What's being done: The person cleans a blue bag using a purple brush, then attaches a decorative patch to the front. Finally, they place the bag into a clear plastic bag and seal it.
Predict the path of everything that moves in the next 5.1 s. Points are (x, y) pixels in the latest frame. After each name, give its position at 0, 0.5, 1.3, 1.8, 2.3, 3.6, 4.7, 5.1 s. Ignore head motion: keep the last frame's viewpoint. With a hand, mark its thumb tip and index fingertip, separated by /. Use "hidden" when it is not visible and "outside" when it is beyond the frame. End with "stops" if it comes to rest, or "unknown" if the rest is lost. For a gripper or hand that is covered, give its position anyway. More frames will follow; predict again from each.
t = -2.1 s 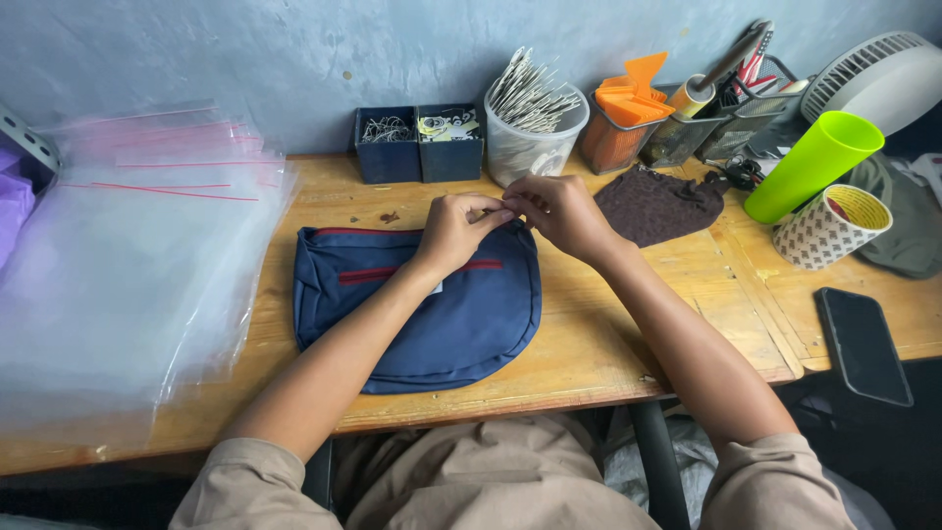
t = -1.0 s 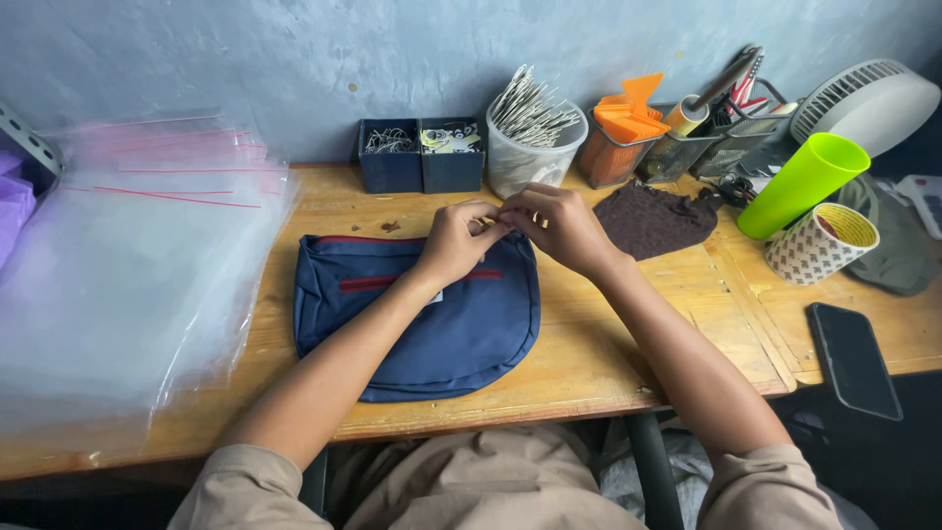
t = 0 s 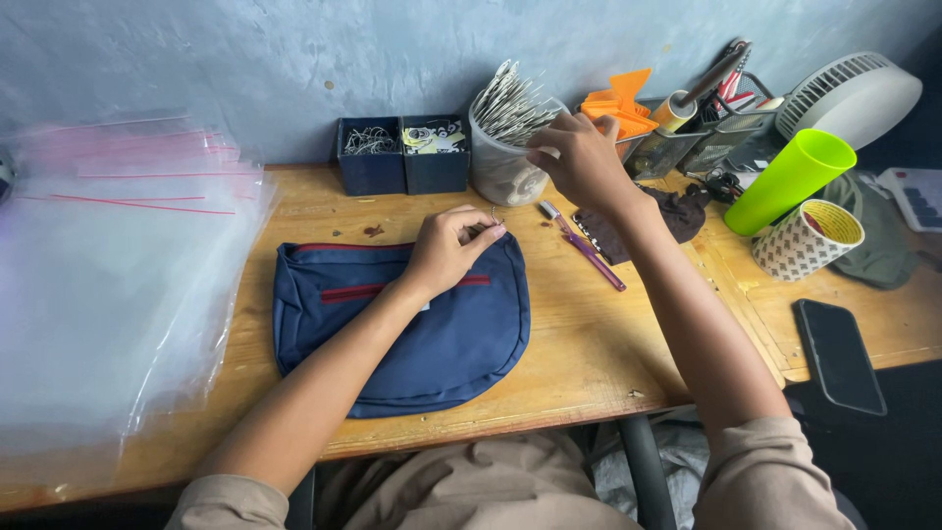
brown and white cartoon mouse tag: hidden hidden (539, 194) (533, 212) (514, 247) stops
right hand: (532, 157)/(534, 151) (541, 148)/(529, 143) (574, 177)/(555, 165) (543, 205)/(532, 191) (517, 228)/(509, 213) (518, 231)/(509, 216) (511, 232)/(508, 224) (504, 227)/(508, 221)

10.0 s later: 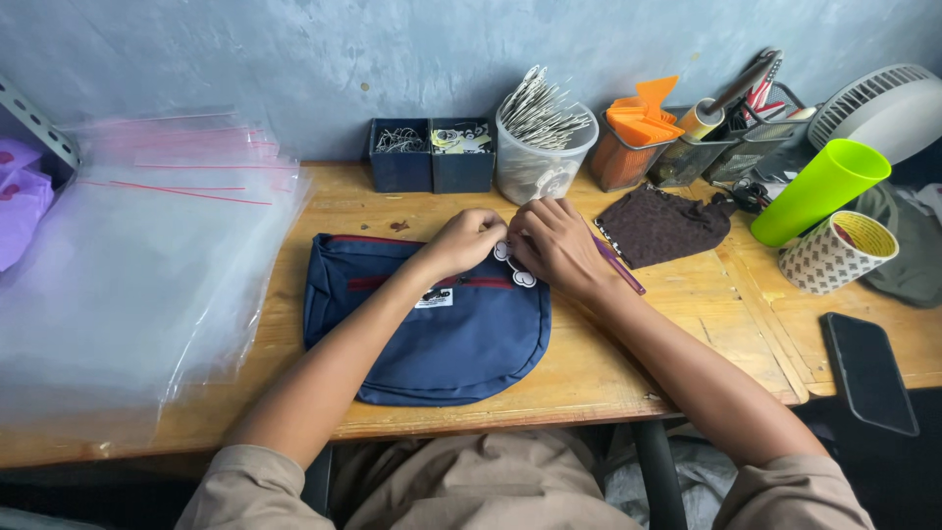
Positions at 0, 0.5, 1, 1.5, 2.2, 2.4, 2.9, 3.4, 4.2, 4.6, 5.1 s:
left hand: (514, 229)/(508, 241) (508, 234)/(512, 237) (507, 238)/(514, 238) (506, 239)/(509, 236) (505, 239)/(506, 229) (504, 233)/(509, 225) (507, 236)/(510, 223) (504, 238)/(507, 227) (502, 217)/(507, 210) (487, 246)/(487, 236) (494, 234)/(491, 242)
right hand: (512, 235)/(517, 233) (513, 237)/(514, 233) (509, 237)/(517, 233) (509, 238)/(515, 239) (513, 239)/(519, 237) (515, 237)/(522, 237) (517, 238)/(521, 237) (515, 236)/(520, 235) (517, 237)/(518, 232) (531, 235)/(528, 228) (513, 250)/(506, 232)

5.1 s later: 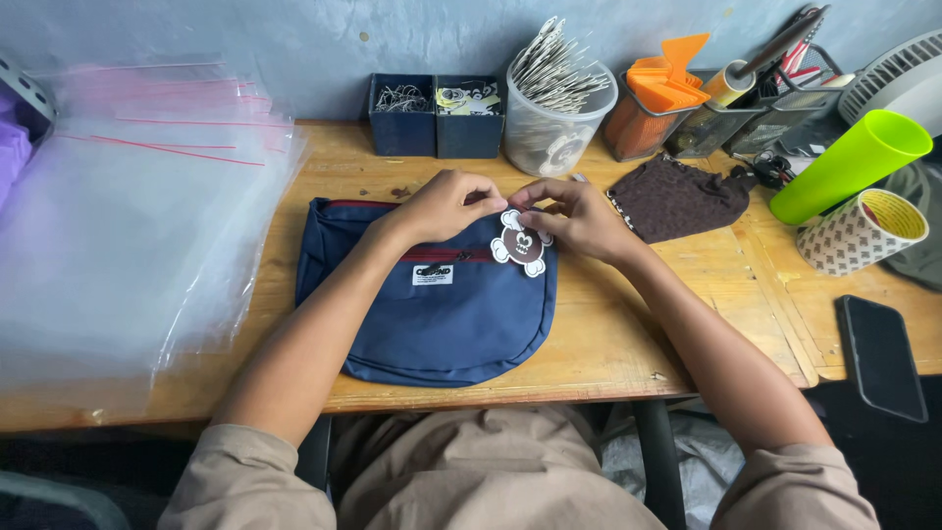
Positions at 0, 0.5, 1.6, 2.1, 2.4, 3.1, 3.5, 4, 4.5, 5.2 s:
navy blue pouch with red zippers: (427, 291) (432, 290) (457, 285) stops
clear zip plastic bag: (128, 264) (128, 264) (128, 264) (128, 264) (128, 264) (95, 274) (181, 250) (195, 249) (240, 224) (250, 230)
left hand: (502, 205)/(499, 213) (508, 200)/(495, 202) (465, 213)/(463, 200) (463, 242)/(453, 208) (373, 189)/(382, 191) (246, 208)/(243, 210) (359, 220)/(361, 217) (363, 193)/(347, 203) (345, 174)/(331, 178) (311, 188)/(332, 201)
right hand: (521, 222)/(514, 203) (516, 206)/(512, 200) (505, 215)/(502, 180) (474, 247)/(473, 208) (477, 245)/(470, 206) (403, 241)/(399, 230) (371, 181)/(376, 197) (357, 219)/(369, 219) (376, 177)/(395, 159) (398, 225)/(412, 202)

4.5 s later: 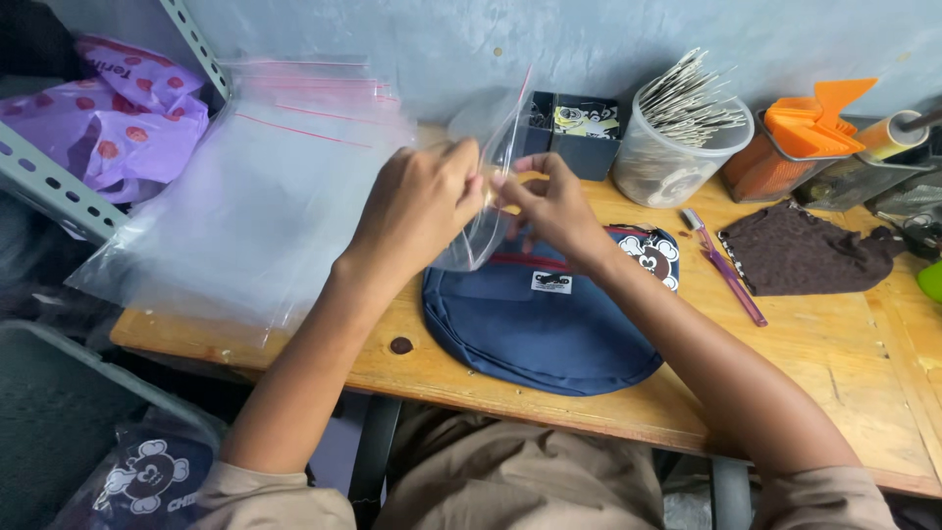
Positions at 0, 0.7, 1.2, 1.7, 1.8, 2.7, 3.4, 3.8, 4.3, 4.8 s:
navy blue pouch with red zippers: (548, 306) (552, 304) (558, 306) (558, 301) (548, 284) (547, 269) (511, 269) (505, 264) (493, 251) (493, 232)
clear zip plastic bag: (390, 213) (393, 219) (412, 137) (408, 118) (401, 128) (383, 195) (376, 203) (381, 213) (380, 209) (422, 181)
left hand: (477, 179)/(464, 181) (438, 187)/(454, 201) (352, 28)/outside (420, 231)/(469, 175) (413, 246)/(470, 191) (403, 305)/(467, 229) (446, 303)/(462, 235) (455, 297)/(496, 231) (467, 279)/(501, 224) (465, 254)/(493, 185)
right hand: (497, 185)/(516, 169) (505, 232)/(519, 211) (523, 224)/(532, 222) (523, 217)/(516, 220) (529, 198)/(522, 197) (493, 197)/(492, 188) (509, 217)/(515, 169) (516, 357)/(511, 262) (514, 281)/(506, 227) (539, 201)/(544, 202)

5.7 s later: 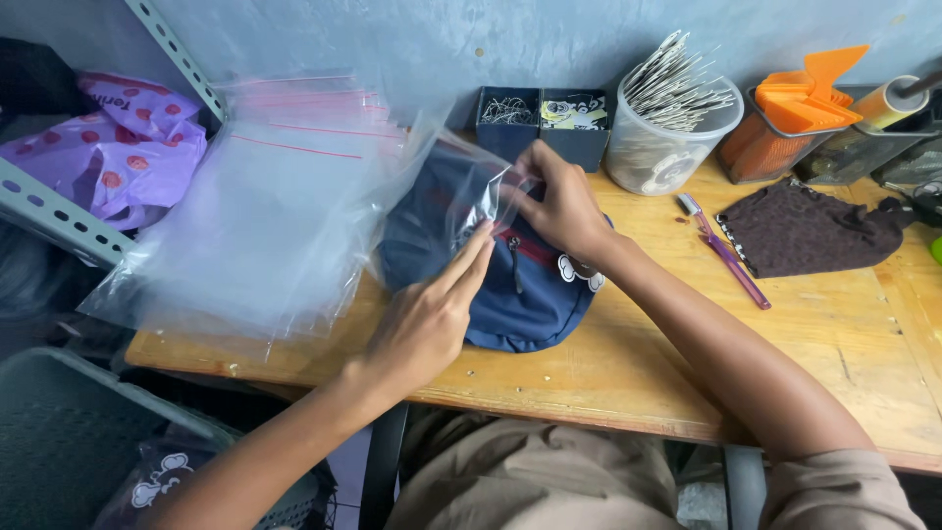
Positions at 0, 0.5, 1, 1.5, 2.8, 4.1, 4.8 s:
navy blue pouch with red zippers: (483, 250) (472, 244) (477, 252) (485, 257) (458, 249) (455, 261) (455, 261)
clear zip plastic bag: (405, 213) (420, 222) (406, 226) (427, 238) (455, 249) (467, 260) (457, 260)
left hand: (450, 302)/(496, 242) (489, 308)/(537, 254) (479, 282)/(511, 211) (510, 272)/(532, 220) (561, 210)/(584, 178) (561, 286)/(563, 212) (545, 291)/(552, 208)
right hand: (501, 191)/(518, 172) (524, 194)/(529, 186) (567, 229)/(568, 204) (593, 214)/(581, 195) (574, 210)/(540, 223) (579, 199)/(570, 184) (583, 110)/(577, 109)

